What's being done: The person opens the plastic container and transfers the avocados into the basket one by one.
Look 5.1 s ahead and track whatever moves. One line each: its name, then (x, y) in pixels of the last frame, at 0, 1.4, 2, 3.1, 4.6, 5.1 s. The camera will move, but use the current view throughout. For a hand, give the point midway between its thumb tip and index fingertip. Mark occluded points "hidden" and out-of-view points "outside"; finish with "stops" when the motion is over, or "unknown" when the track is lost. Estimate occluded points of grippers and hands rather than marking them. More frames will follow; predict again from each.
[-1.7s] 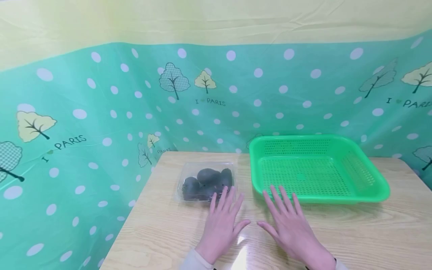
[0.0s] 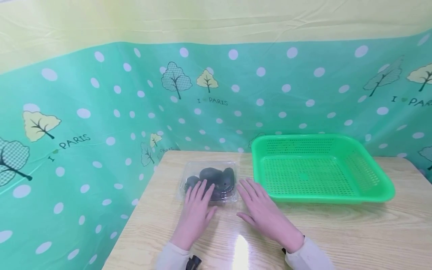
left hand: (212, 198) (189, 195) (188, 194) (186, 194) stops
right hand: (236, 201) (229, 195) (228, 194) stops

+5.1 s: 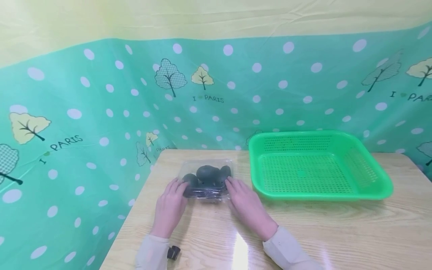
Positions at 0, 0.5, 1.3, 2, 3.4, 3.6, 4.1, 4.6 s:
left hand: (182, 191) (180, 190) (180, 190) (180, 191) (182, 191) (181, 191) (179, 186) (174, 181)
right hand: (225, 190) (220, 190) (216, 189) (217, 189) (222, 188) (222, 189) (220, 188) (217, 183)

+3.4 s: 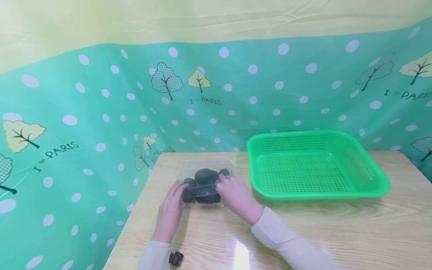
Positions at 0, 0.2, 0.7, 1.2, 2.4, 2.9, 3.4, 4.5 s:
left hand: (181, 194) (181, 194) (178, 190) (173, 185) (169, 174) (169, 170) (168, 165) (166, 154)
right hand: (221, 190) (222, 192) (219, 190) (217, 186) (222, 178) (223, 173) (223, 166) (224, 155)

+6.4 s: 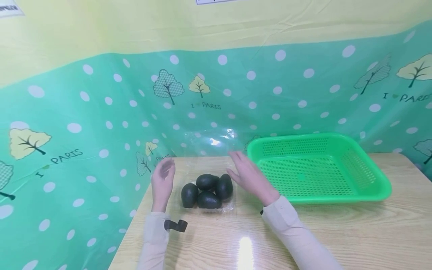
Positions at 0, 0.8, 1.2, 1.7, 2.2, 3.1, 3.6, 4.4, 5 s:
left hand: (168, 162) (169, 174) (168, 177) (171, 180) (175, 184) stops
right hand: (225, 161) (222, 171) (220, 176) (218, 180) (218, 183) (216, 187) (214, 186) (218, 193) (217, 193)

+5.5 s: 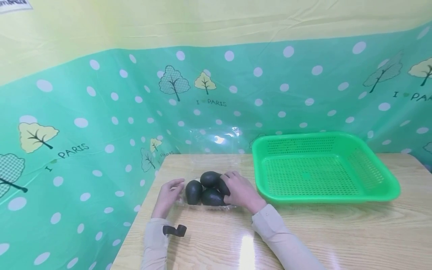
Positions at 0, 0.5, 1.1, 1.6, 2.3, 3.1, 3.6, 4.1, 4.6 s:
dark avocado: (224, 186) (224, 185) (222, 185) (222, 185) (230, 180) (239, 176) (247, 172) (257, 169) (264, 168)
right hand: (221, 189) (219, 188) (216, 188) (218, 187) (225, 182) (234, 177) (242, 173) (252, 170) (259, 169)

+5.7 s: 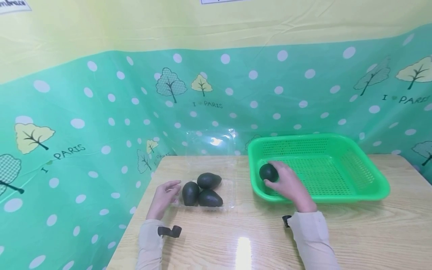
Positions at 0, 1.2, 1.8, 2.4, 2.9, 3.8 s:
dark avocado: (269, 173) (270, 181) stops
right hand: (266, 172) (268, 179) (265, 173) (246, 169) (228, 177) (207, 189)

